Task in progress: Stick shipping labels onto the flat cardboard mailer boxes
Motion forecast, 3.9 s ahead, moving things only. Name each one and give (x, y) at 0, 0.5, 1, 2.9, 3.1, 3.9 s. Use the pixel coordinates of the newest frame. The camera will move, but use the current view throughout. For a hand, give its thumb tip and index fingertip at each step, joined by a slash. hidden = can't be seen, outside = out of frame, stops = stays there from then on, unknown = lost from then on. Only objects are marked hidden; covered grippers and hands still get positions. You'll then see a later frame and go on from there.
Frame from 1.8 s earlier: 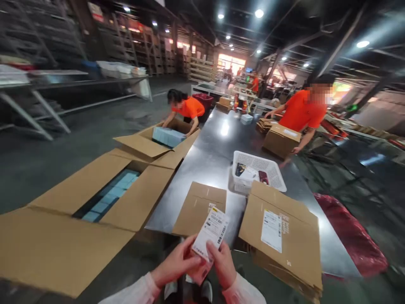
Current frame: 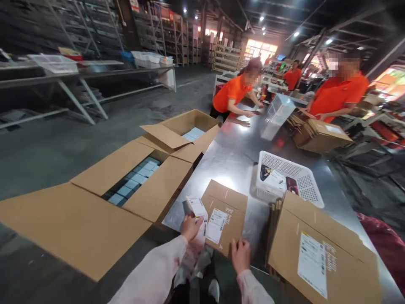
strip of white shipping labels: (195, 221) (207, 229) (224, 266) hidden hidden (242, 303)
flat cardboard mailer box: (222, 218) (300, 239) (331, 265) (331, 265) (331, 265) hidden
flat cardboard mailer box: hidden (233, 232) (233, 232) (219, 219) (219, 216) outside
white shipping label: (217, 225) (300, 258) (333, 280) (333, 280) (333, 280) hidden
white shipping label: hidden hidden (229, 253) (215, 226) (211, 221) outside
left hand: (200, 217)/(201, 215) (211, 227)/(210, 224) (222, 286)/(226, 275) unknown
right hand: (237, 237)/(237, 239) outside/(374, 301) (226, 268)/(220, 256) (232, 231)/(235, 230) (236, 235)/(240, 223) (251, 288)/(243, 269)

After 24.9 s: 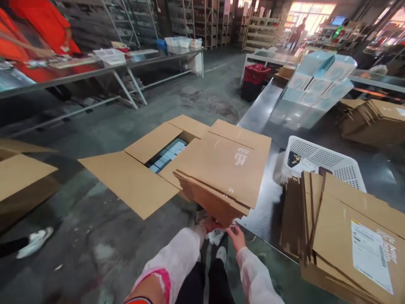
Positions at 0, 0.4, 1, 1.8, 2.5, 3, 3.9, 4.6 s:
strip of white shipping labels: (217, 231) (228, 252) (240, 270) (184, 221) (203, 159) (214, 215) (199, 234) (168, 213)
flat cardboard mailer box: (226, 160) (226, 160) (226, 160) (226, 160) (237, 164) (261, 180) outside outside
white shipping label: hidden hidden (249, 279) (226, 161) (227, 164) (255, 186) outside outside
white shipping label: hidden hidden hidden hidden hidden hidden (203, 229) (224, 160)
right hand: (226, 227)/(227, 227) (229, 241)/(230, 246) (259, 250)/(253, 249) (224, 147)/(234, 133) (256, 187)/(256, 178) unknown

